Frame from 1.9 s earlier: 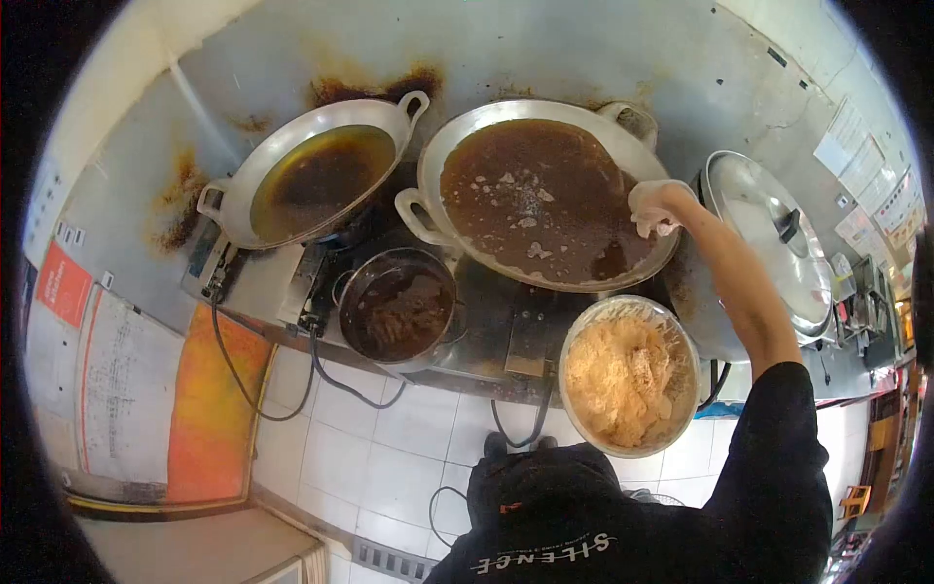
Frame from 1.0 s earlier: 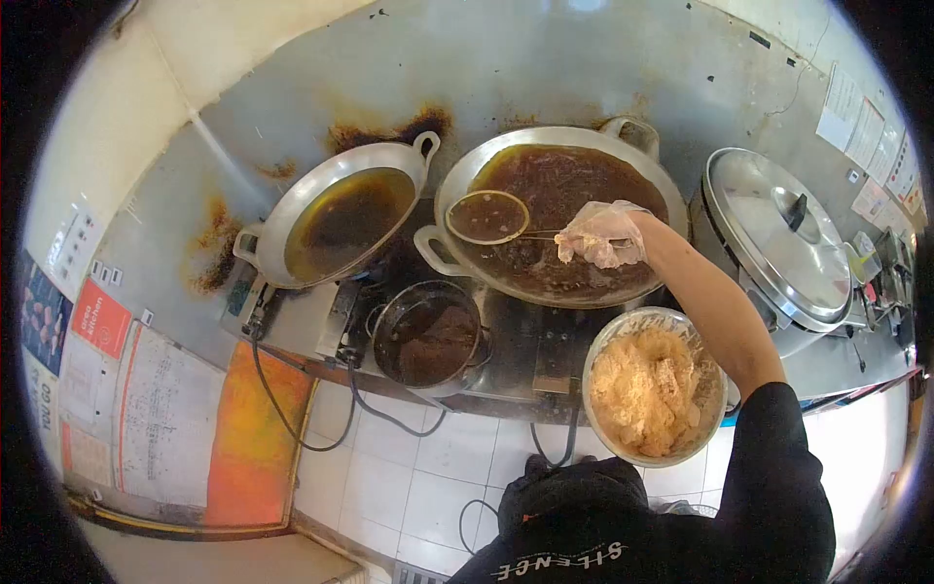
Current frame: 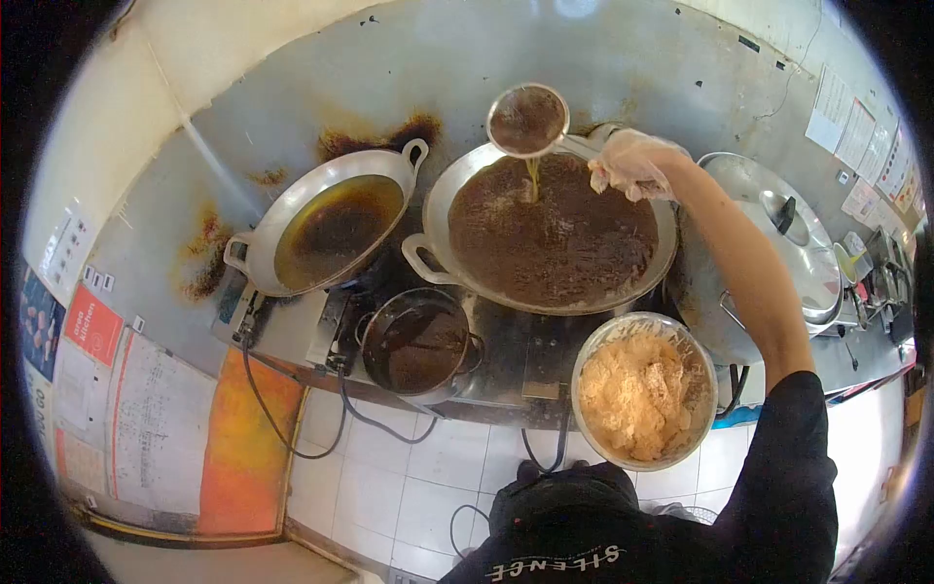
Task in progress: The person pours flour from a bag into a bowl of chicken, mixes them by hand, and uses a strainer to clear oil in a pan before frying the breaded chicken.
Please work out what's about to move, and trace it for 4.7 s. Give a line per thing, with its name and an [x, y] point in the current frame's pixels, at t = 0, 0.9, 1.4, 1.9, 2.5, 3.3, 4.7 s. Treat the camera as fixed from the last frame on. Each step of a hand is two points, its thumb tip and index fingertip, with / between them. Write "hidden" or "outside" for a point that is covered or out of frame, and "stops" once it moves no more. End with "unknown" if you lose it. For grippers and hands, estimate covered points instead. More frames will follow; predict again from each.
long-handled mesh strainer: [528, 121] [389, 200] [420, 336] [438, 326] stops
left hand: [481, 533]/[476, 537] [480, 553]/[481, 554] [457, 570]/[456, 571] [476, 466]/[469, 449] [624, 387]/[613, 377] [633, 360]/[616, 350] [628, 374]/[621, 357]
right hand: [594, 162]/[596, 173] [485, 314]/[490, 312] [495, 393]/[496, 377] [541, 383]/[539, 376] [648, 380]/[658, 371] [663, 364]/[664, 369] [674, 389]/[679, 378]

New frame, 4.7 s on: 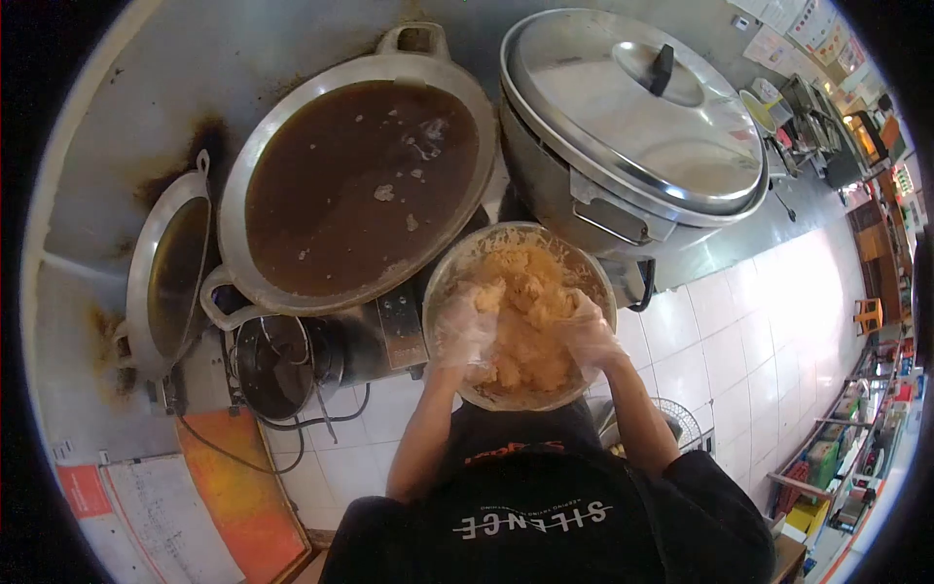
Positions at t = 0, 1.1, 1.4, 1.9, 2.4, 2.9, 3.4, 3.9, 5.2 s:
breaded chicken piece: hidden hidden [567, 297] [549, 286] [352, 168] [340, 166] [352, 163] stops
left hand: [492, 314]/[480, 294] [509, 334]/[493, 306] [457, 344]/[444, 323] [494, 375]/[483, 354] [512, 391]/[507, 384] [515, 391]/[506, 383] [499, 377]/[495, 370] [487, 322]/[477, 309] [483, 338]/[462, 321]
right hand: [552, 320]/[558, 299] [502, 327]/[497, 303] [537, 314]/[537, 298] [538, 305]/[538, 276] [331, 150]/[325, 139] [328, 167]/[320, 160] [327, 155]/[332, 127] [545, 331]/[549, 323] [538, 312]/[544, 289]

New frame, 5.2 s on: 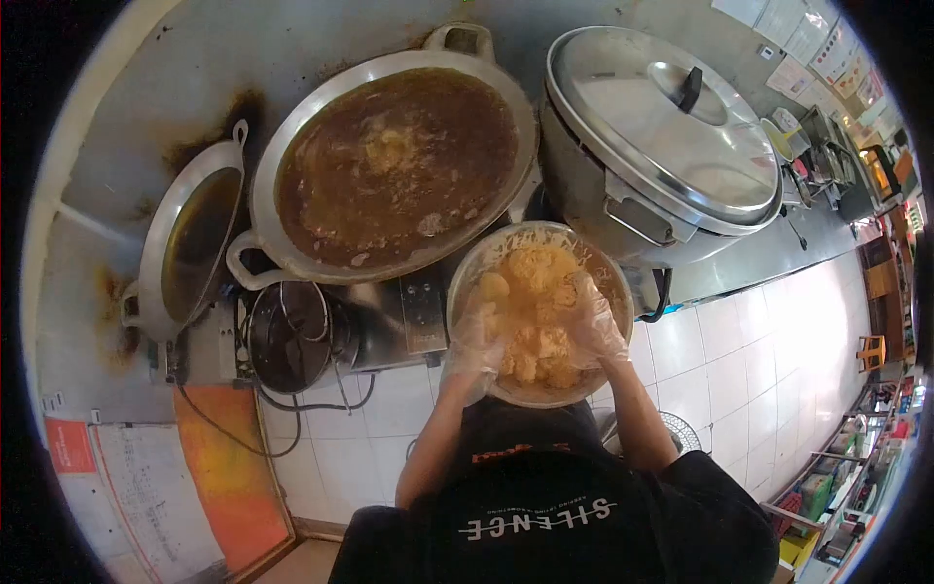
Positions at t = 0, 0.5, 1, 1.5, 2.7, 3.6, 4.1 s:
breaded chicken piece: hidden [575, 306] [529, 308] [571, 300] [338, 215] hidden hidden
left hand: [505, 329]/[485, 312] [508, 319]/[502, 296] [529, 327]/[511, 291] [509, 351]/[498, 336] [525, 364]/[521, 367] [538, 345]/[539, 329] [560, 343]/[550, 322]
right hand: [561, 307]/[568, 286] [569, 314]/[576, 293] [536, 329]/[529, 296] [572, 311]/[567, 296] [369, 151]/[376, 138] [579, 342]/[582, 322] [566, 333]/[574, 310]

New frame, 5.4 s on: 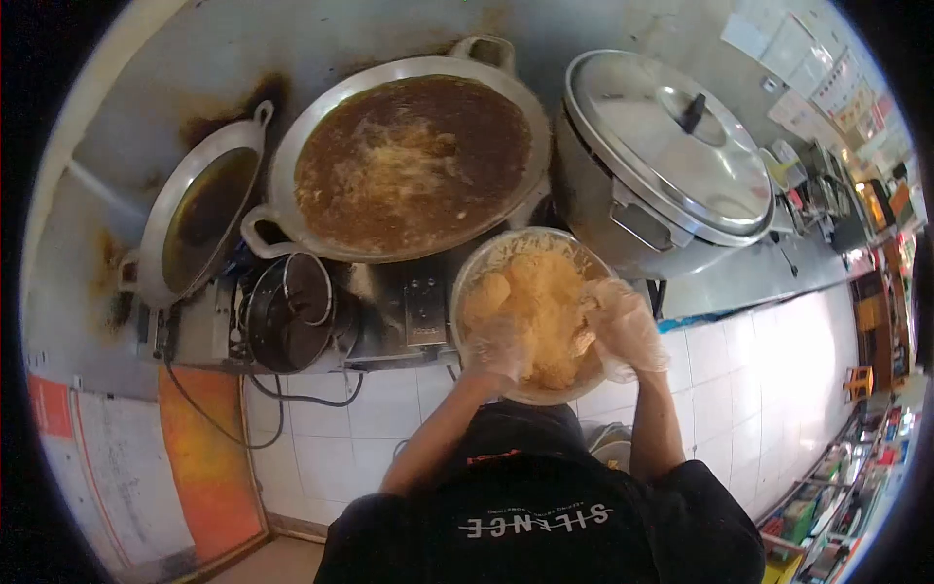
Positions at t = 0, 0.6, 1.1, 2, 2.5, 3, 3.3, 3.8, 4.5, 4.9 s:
breaded chicken piece: [587, 324] [475, 136] [445, 134] hidden hidden hidden hidden hidden hidden hidden
breaded chicken piece: hidden hidden hidden hidden hidden [562, 338] [547, 326] [561, 332] [370, 163] [318, 177]
left hand: [516, 354]/[511, 330] [522, 342]/[519, 335] [519, 347]/[515, 340] [503, 344]/[493, 329] [506, 344]/[493, 331] [508, 330]/[495, 315] [533, 336]/[519, 313] [515, 333]/[497, 315] [519, 361]/[514, 356] [518, 359]/[515, 359]
right hand: [593, 306]/[587, 292] [481, 111]/[474, 97] [525, 150]/[524, 131] [546, 313]/[546, 292] [533, 335]/[533, 317] [564, 343]/[565, 330] [548, 335]/[548, 323] [560, 341]/[554, 320] [380, 140]/[374, 118] [315, 162]/[319, 155]

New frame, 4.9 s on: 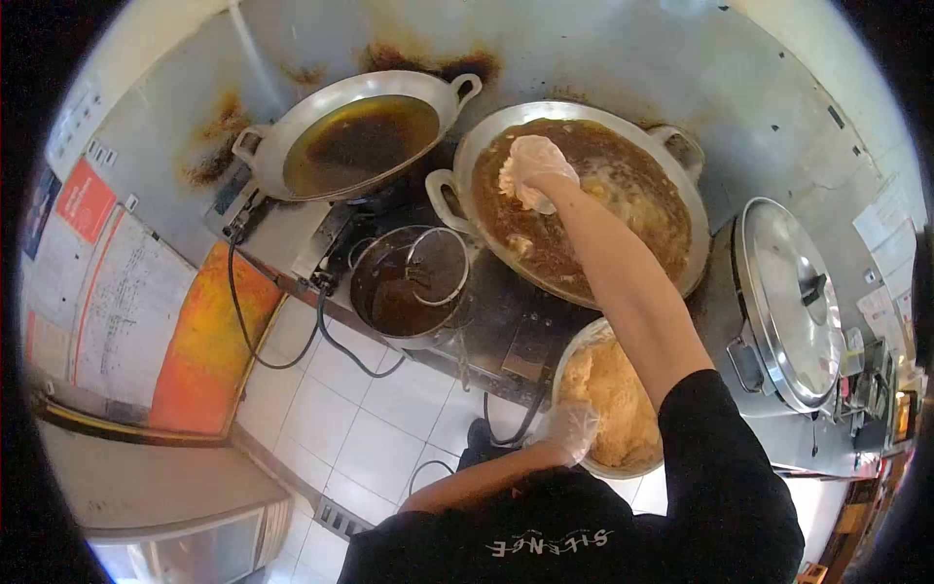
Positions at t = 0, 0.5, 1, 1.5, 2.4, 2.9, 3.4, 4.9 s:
breaded chicken piece: [514, 178] [551, 184] hidden hidden hidden hidden hidden hidden
left hand: [589, 425]/[584, 423] [592, 431]/[587, 427] [593, 431]/[594, 424] [599, 426]/[603, 401] [593, 426]/[597, 412] [594, 408]/[600, 381] [610, 415]/[624, 393] [607, 408]/[607, 384]
right hand: [519, 164]/[521, 159] [676, 327]/[682, 311] [627, 432]/[633, 425] [648, 421]/[658, 411] [644, 426]/[653, 411] [642, 419]/[650, 411] [656, 421]/[663, 410] [662, 410]/[666, 393]

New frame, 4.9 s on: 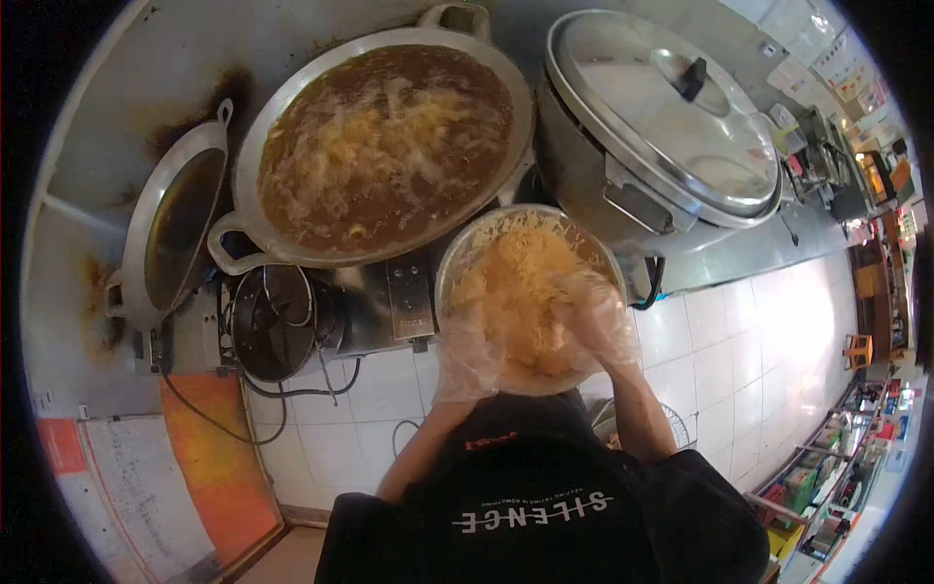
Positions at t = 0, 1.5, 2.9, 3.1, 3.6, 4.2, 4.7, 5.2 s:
breaded chicken piece: hidden hidden [523, 312] [518, 318] [534, 322] [564, 310] [421, 72] [374, 79]
left hand: [502, 331]/[488, 307] [508, 352]/[498, 349] [511, 325]/[494, 302] [510, 329]/[494, 298] [497, 320]/[475, 288] [491, 292]/[479, 277] [496, 306]/[484, 288] [508, 320]/[493, 301]
right hand: [563, 306]/[558, 283] [526, 257]/[531, 246] [533, 319]/[531, 303] [535, 330]/[534, 309] [536, 335]/[520, 307] [565, 310]/[557, 292] [406, 30]/[410, 20] [365, 71]/[369, 67]

